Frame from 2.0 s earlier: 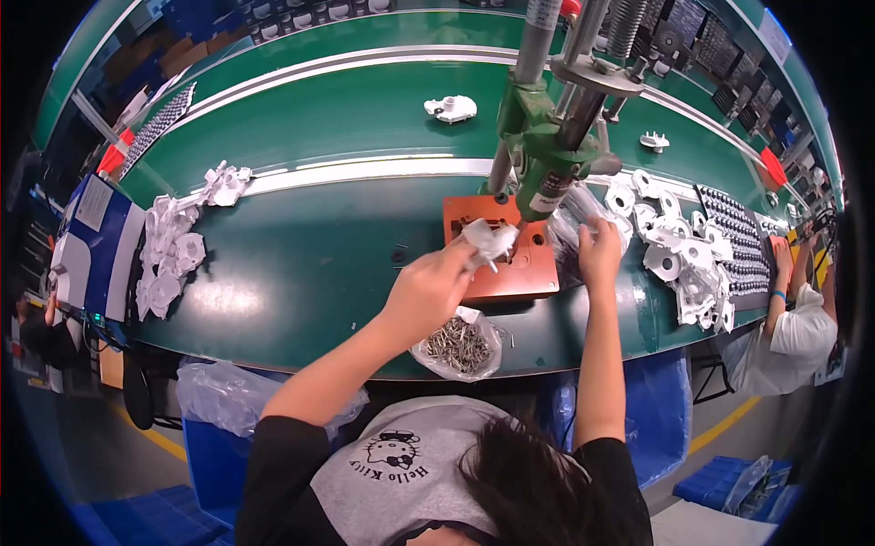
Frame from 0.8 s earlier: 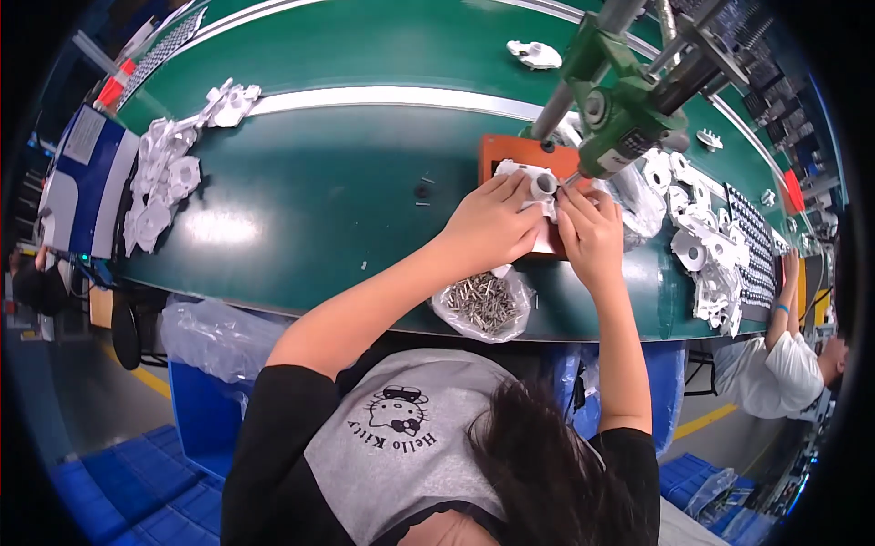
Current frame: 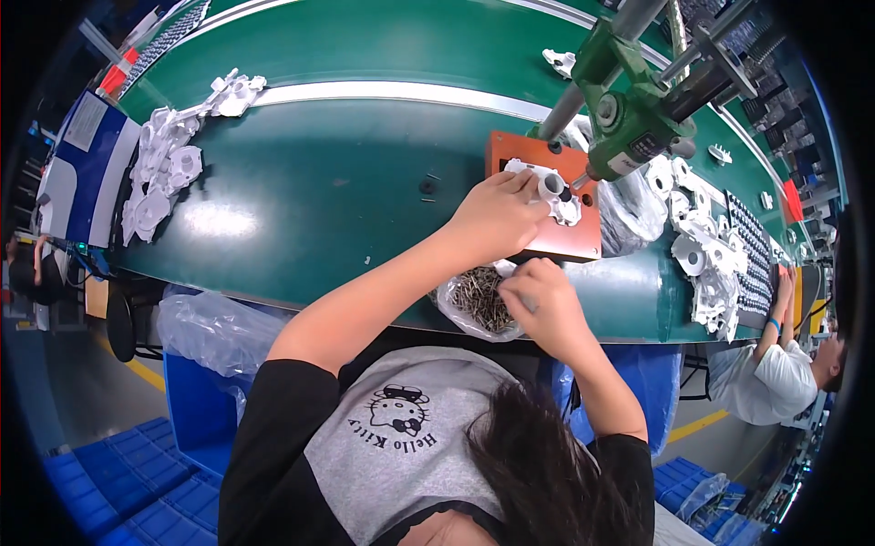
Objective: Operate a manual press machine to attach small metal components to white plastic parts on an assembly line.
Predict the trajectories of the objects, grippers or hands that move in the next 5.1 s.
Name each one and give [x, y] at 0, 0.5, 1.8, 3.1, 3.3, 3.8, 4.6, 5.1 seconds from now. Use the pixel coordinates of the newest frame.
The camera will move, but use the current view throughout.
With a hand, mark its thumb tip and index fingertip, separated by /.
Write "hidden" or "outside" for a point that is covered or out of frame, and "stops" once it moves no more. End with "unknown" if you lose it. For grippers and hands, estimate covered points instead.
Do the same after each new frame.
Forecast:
white plastic housing assembly: [545, 190] [540, 187] [529, 179] [585, 180] [625, 195] [489, 83] [557, 25] [557, 25]
white plastic housing with tube: hidden hidden hidden hidden hidden hidden [226, 140] [484, 240]
white plastic cover plate: hidden hidden hidden hidden hidden hidden [699, 222] [515, 246]
metal press lever with red tip: [681, 34] [681, 34] [681, 34] [691, 245] [762, 152] [686, 18] stops
left hand: [526, 217]/[536, 203] [530, 221]/[534, 205] [532, 224]/[536, 209] [527, 226]/[536, 201] [530, 193]/[541, 161] [470, 88]/[463, 84] [226, 132]/[224, 143] [508, 217]/[519, 229]
right hand: [508, 294]/[509, 288] [584, 209]/[581, 203] [577, 195]/[585, 153] [690, 400]/[674, 393] [806, 188]/[795, 133] [679, 233]/[695, 208] [706, 239]/[719, 222] [528, 256]/[513, 218]

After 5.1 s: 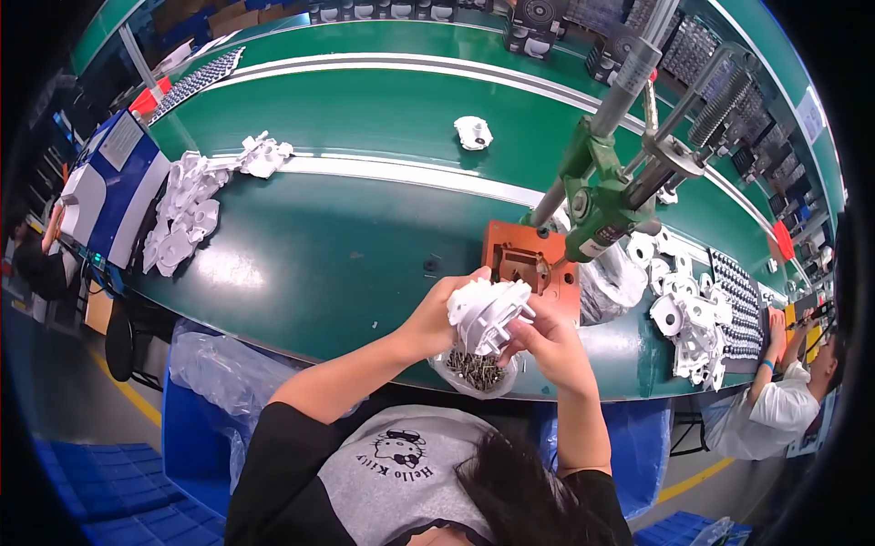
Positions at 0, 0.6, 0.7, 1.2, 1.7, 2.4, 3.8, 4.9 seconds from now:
white plastic housing with tube: [473, 311] [497, 311] [499, 310] [558, 292] [547, 275] [529, 271] [518, 269] [518, 269]
white plastic cover plate: [498, 317] [508, 315] [510, 316] [557, 303] [549, 284] [532, 280] [521, 279] [520, 277]
small metal pin: hidden hidden hidden hidden hidden hidden [538, 293] [551, 271]
left hand: [492, 293]/[501, 303] [497, 295]/[506, 308] [496, 279]/[514, 301] [518, 309]/[520, 288] [519, 289]/[520, 275] [521, 303]/[517, 287] [522, 298]/[527, 280] [521, 295]/[525, 280]
right hand: [508, 325]/[498, 294] [502, 328]/[489, 312] [507, 325]/[496, 309] [584, 288]/[583, 277] [618, 281]/[617, 277] [555, 274]/[556, 268] [537, 302]/[540, 297] [553, 277]/[556, 275]

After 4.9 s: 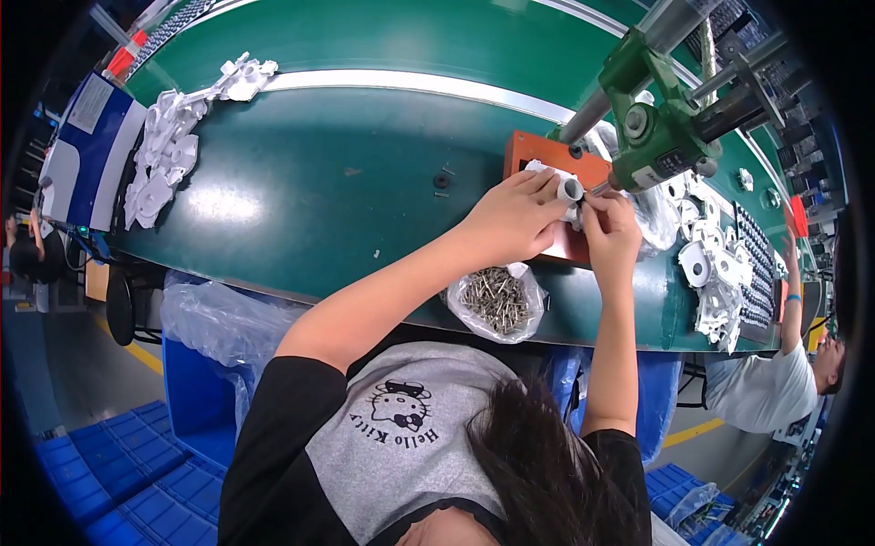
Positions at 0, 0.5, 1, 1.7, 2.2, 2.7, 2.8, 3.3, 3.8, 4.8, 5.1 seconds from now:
white plastic housing with tube: [562, 192] [565, 195] [583, 198] [547, 171] [464, 31] stops
white plastic cover plate: [563, 203] [569, 206] [587, 210] [549, 180] [460, 35] stops
white plastic housing with tube: hidden hidden hidden hidden hidden [215, 136] [238, 130] [323, 134] stops
white plastic housing with tube: hidden hidden hidden hidden hidden hidden hidden [397, 159] [562, 270] [570, 206] [580, 201]
white plastic cover plate: hidden hidden hidden hidden hidden hidden hidden [716, 258] [583, 269] [575, 219] [585, 214]
metal press lever with red tip: [707, 55] [707, 55] [751, 248] [717, 45] stops
left hand: [552, 223]/[558, 205] [551, 225]/[553, 208] [549, 226]/[549, 212] [518, 163]/[518, 148] [326, 80]/[317, 65] [224, 137]/[209, 135] [237, 120]/[228, 124] [354, 119]/[392, 133] [553, 247]/[566, 250] [538, 231]/[550, 215] [548, 220]/[558, 208]
right hand: [588, 204]/[591, 203] [709, 136]/[704, 119] [781, 320]/[774, 304] [709, 142]/[708, 118] [679, 252]/[688, 238] [681, 254]/[687, 236] [677, 255]/[689, 237] [717, 265]/[738, 245] [601, 246]/[603, 212] [613, 241]/[600, 237] [632, 193]/[632, 188]

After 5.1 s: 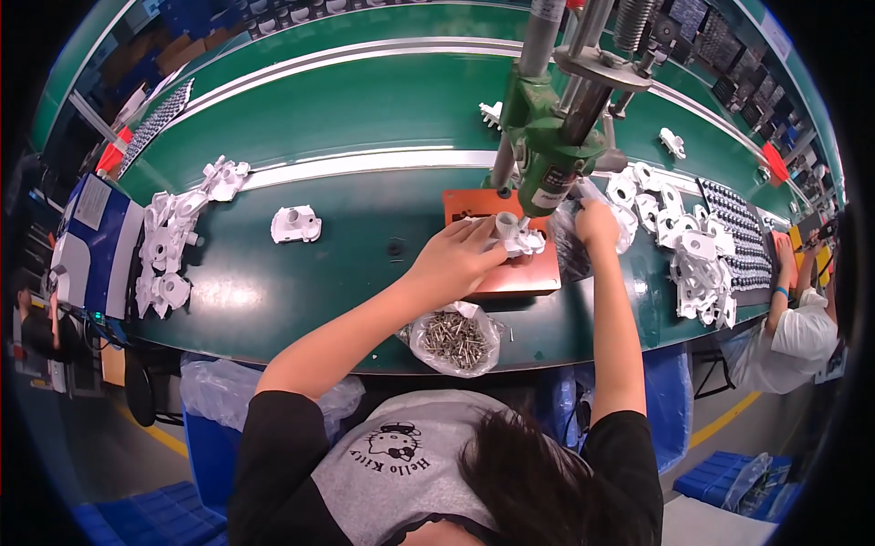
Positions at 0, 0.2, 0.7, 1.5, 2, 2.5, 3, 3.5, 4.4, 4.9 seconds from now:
white plastic housing with tube: [510, 235] [503, 235] [493, 234] stops
white plastic cover plate: [517, 244] [509, 244] [500, 244] stops
metal press lever with red tip: [576, 27] [576, 27] [576, 27] [576, 27] [576, 27] [576, 27] [576, 27] [576, 27] [576, 27] [562, 65]
left hand: [486, 259]/[490, 247] [481, 259]/[483, 248] [472, 261]/[478, 250] [496, 295]/[490, 253] [500, 291]/[490, 252] [491, 259]/[487, 247] [488, 257]/[487, 245] [485, 261]/[485, 249] [485, 269]/[488, 250] [487, 269]/[489, 251]
right hand: [581, 208]/[581, 204] [576, 194]/[580, 190] [579, 193]/[581, 190] [525, 240]/[526, 234] [519, 265]/[518, 239] [471, 329]/[463, 319] [461, 322]/[453, 312] [532, 232]/[532, 232] [524, 237]/[527, 213] [630, 4]/[599, 12]

